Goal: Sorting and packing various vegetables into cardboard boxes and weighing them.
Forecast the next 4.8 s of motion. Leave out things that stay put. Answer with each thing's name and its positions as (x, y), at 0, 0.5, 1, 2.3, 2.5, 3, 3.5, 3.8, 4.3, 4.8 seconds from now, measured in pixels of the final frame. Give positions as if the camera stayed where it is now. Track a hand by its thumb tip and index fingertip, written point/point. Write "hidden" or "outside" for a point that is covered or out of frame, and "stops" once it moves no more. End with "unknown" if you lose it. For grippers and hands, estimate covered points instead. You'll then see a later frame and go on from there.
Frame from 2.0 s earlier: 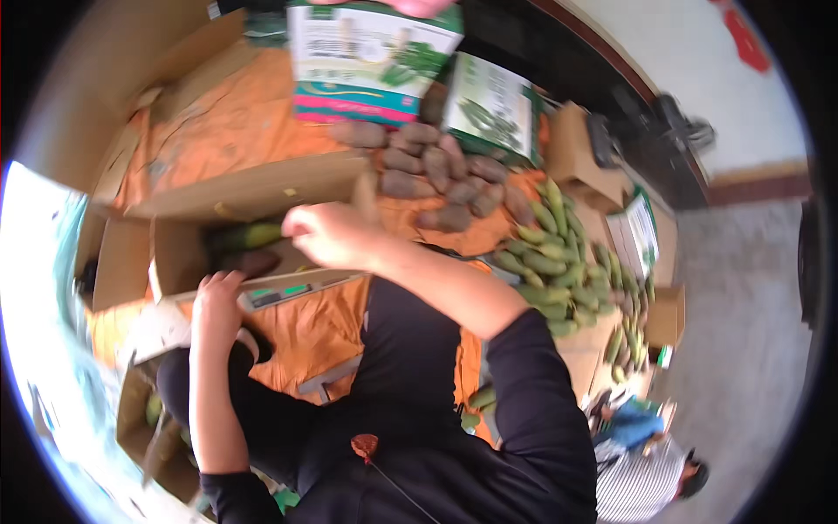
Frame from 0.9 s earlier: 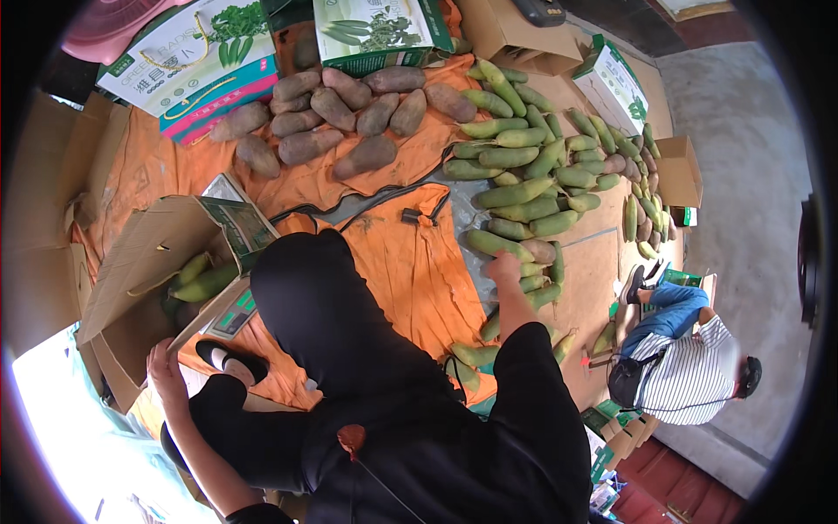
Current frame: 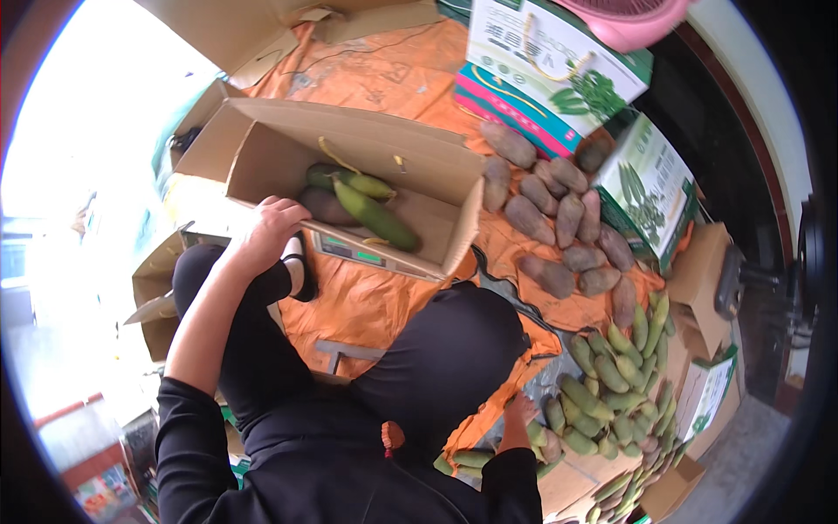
thick green radish: (532, 427) (541, 400) (575, 307) (356, 183) (376, 191) (402, 199) stops
left hand: (298, 227)/(304, 218) (302, 232)/(312, 222) (306, 231)/(311, 227) (304, 234)/(310, 230) (303, 236)/(308, 233) (293, 231)/(309, 217) (288, 221)/(300, 210) (269, 215)/(277, 207) (297, 227)/(302, 218) (294, 232)/(299, 223)
right hand: (513, 407)/(521, 396) (543, 398)/(561, 389) (646, 345)/(680, 320) (410, 202)/(403, 174) (432, 212)/(432, 185) (499, 184)/(505, 173) (512, 387)/(519, 386) (559, 396)/(567, 400) (607, 412)/(604, 414) (601, 382)/(595, 389)

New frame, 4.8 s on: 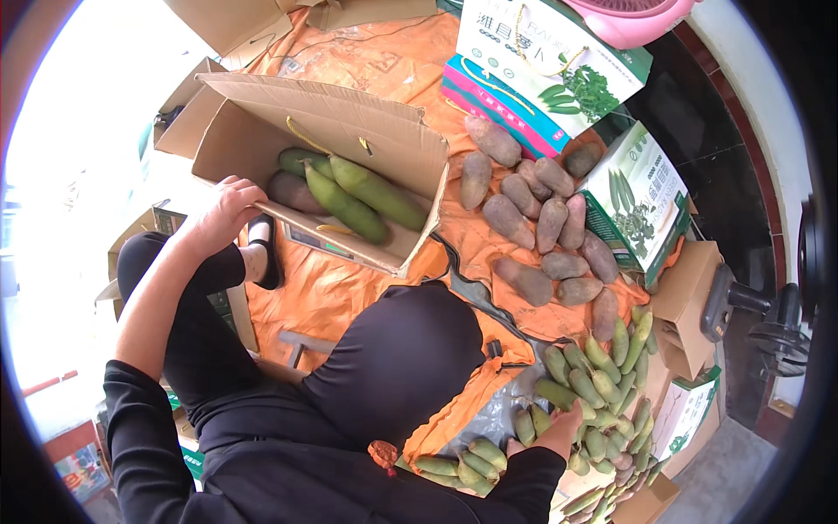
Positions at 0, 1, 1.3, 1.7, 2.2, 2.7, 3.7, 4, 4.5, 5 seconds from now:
long pale green radish: (562, 397) (539, 200) (374, 184) (363, 206) stops
tapered green radish with curly root: (508, 465) (508, 465) (508, 465) (508, 465) (508, 465) (508, 465) (490, 426) (503, 371) (387, 166) (292, 169)
left hand: (254, 212)/(261, 203) (264, 215)/(269, 206) (272, 216)/(276, 210) (259, 205)/(269, 196) (262, 198)/(273, 186) (246, 188)/(256, 177) (262, 211)/(268, 200) (260, 218)/(269, 201) (225, 207)/(234, 184) (223, 191)/(228, 179)
right hand: (578, 396)/(571, 403) (503, 255)/(593, 142) (343, 211)/(345, 146) (457, 198)/(466, 159) (468, 409)/(476, 409) (465, 435)/(465, 437) (480, 424)/(474, 422) (481, 395)/(486, 386) (470, 299)/(494, 225) (319, 196)/(330, 181)

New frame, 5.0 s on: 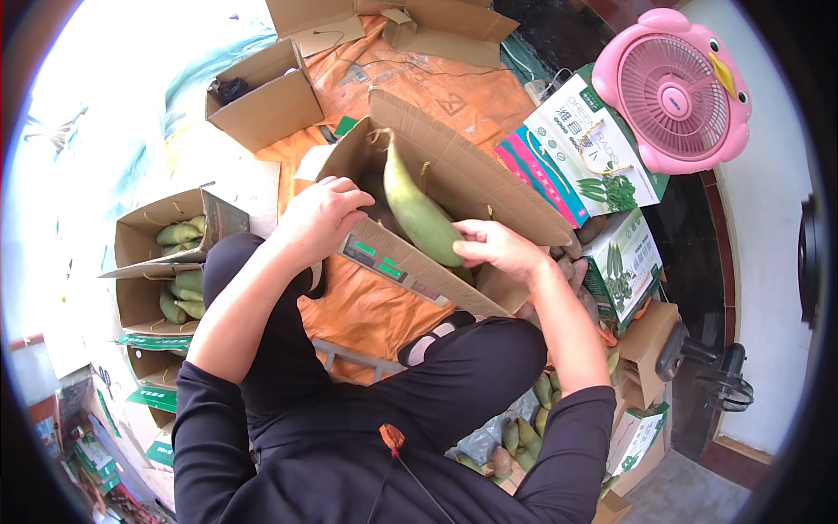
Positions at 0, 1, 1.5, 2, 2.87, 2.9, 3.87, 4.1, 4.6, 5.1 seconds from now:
tapered green radish with curly root: (422, 212) (396, 222) stops
short green radish with thin root: hidden hidden hidden hidden hidden hidden (517, 418) (525, 401) (628, 345) (504, 244)
left hand: (357, 216)/(364, 205) (360, 206)/(368, 196) (359, 207)/(365, 198) (343, 195)/(353, 184) (326, 170)/(337, 162) (337, 175)/(347, 167) (349, 195)/(361, 185) (356, 202)/(366, 193) (371, 208)/(375, 200) (361, 214)/(368, 206)
right hand: (455, 247)/(446, 230) (575, 295)/(582, 280) (492, 345)/(493, 336) (441, 393)/(444, 389) (448, 452)/(446, 450) (451, 456)/(447, 453) (485, 404)/(494, 401) (517, 397)/(525, 396) (663, 398)/(667, 401) (590, 272)/(597, 262)

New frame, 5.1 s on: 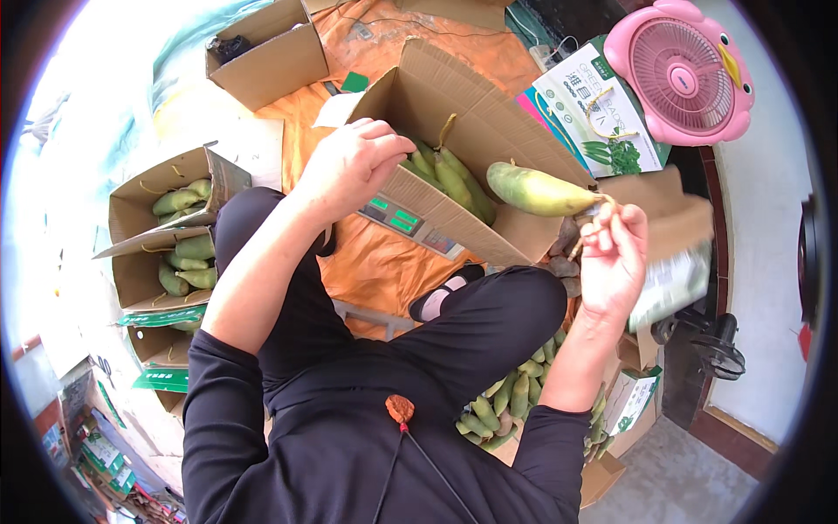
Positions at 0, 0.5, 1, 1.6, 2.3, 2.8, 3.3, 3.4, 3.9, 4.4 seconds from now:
short green radish with thin root: (540, 191) (484, 211) (484, 211) (484, 211) (484, 211) (484, 211) hidden hidden hidden hidden
right hand: (618, 220)/(626, 211) (542, 179)/(537, 191) (508, 203)/(512, 169) (506, 196)/(508, 177) (503, 191)/(504, 173) (506, 195)/(506, 177) (503, 191)/(502, 174) (501, 188)/(500, 172) (487, 190)/(486, 178) (498, 197)/(495, 185)

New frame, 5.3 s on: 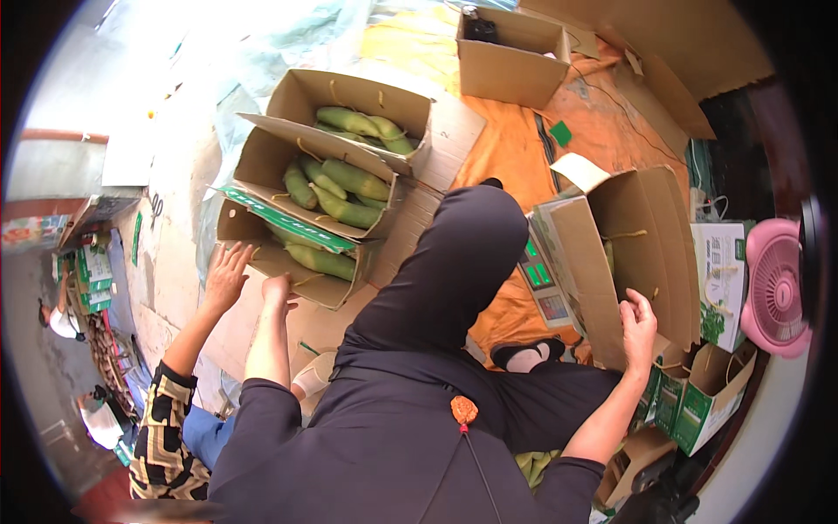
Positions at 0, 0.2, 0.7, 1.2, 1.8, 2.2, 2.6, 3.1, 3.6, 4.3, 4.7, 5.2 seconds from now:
green-and-white carton of radishes: (291, 255) (275, 266) (232, 322) (173, 351) (173, 351) hidden hidden hidden hidden hidden hidden hidden
green-and-white carton of radishes: (317, 181) (317, 181) (317, 181) (315, 183) (292, 236) (255, 315) (251, 325) (222, 338) stops
brown carton of radishes: (351, 118) (351, 118) (351, 118) (351, 118) (351, 118) (351, 118) (351, 118) (351, 118) (350, 124) (288, 252) (282, 280) (266, 289)
left hand: (290, 274)/(292, 278) (265, 296)/(272, 299) (198, 315)/(195, 314) (323, 229)/(325, 230) (284, 286)/(282, 287) (264, 360)/(261, 361) (239, 363)/(240, 359) (303, 202)/(299, 164) (353, 168)/(357, 170) (283, 307)/(281, 306) (282, 330)/(287, 328) (392, 202)/(395, 186)
right hand: (625, 304)/(629, 291) (620, 299)/(624, 286) (624, 298)/(625, 287) (620, 305)/(625, 292) (610, 303)/(616, 287) (606, 308)/(612, 291) (605, 305)/(610, 287) (606, 305)/(614, 285) (607, 319)/(616, 297) (605, 317)/(615, 297) (599, 316)/(610, 298) (660, 320)/(667, 321)

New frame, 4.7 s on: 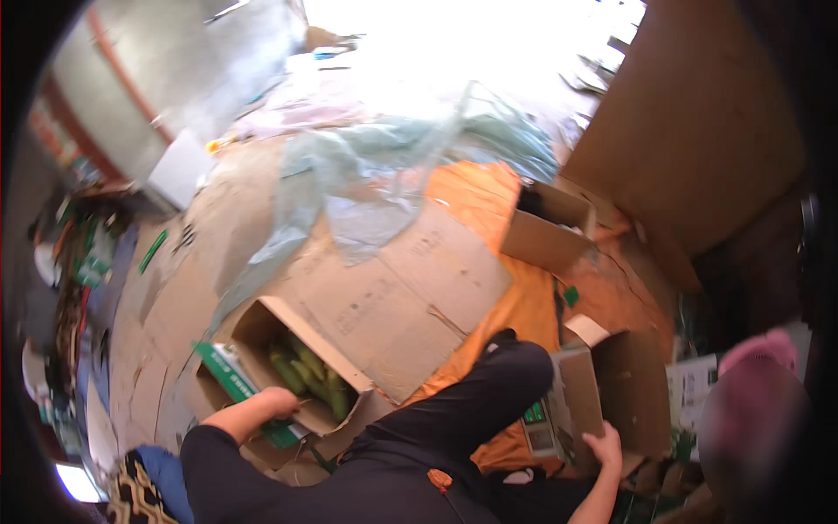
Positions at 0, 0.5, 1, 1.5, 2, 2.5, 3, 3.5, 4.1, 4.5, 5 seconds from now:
open cardboard box of radishes: (605, 400) (605, 400) (595, 395) (600, 399) (604, 395) (603, 400) (600, 380) (542, 275) (333, 317) (326, 336) (419, 375)
left hand: (289, 415)/(293, 414) (455, 337)/(458, 325) (572, 345)/(568, 340) (579, 346)/(577, 343) (579, 346)/(578, 342) (580, 343)/(576, 342) (564, 319)/(559, 317) (451, 237)/(438, 242) (265, 289)/(258, 290) (241, 294)/(233, 293) (256, 268)/(251, 265)
right hand: (584, 438)/(594, 424) (637, 436)/(643, 436) (607, 460)/(617, 455) (613, 442)/(617, 442) (615, 445)/(620, 447) (621, 458)/(625, 464) (633, 440)/(635, 443) (612, 323)/(617, 325) (403, 354)/(407, 352) (391, 325)/(392, 327) (582, 323)/(580, 320)

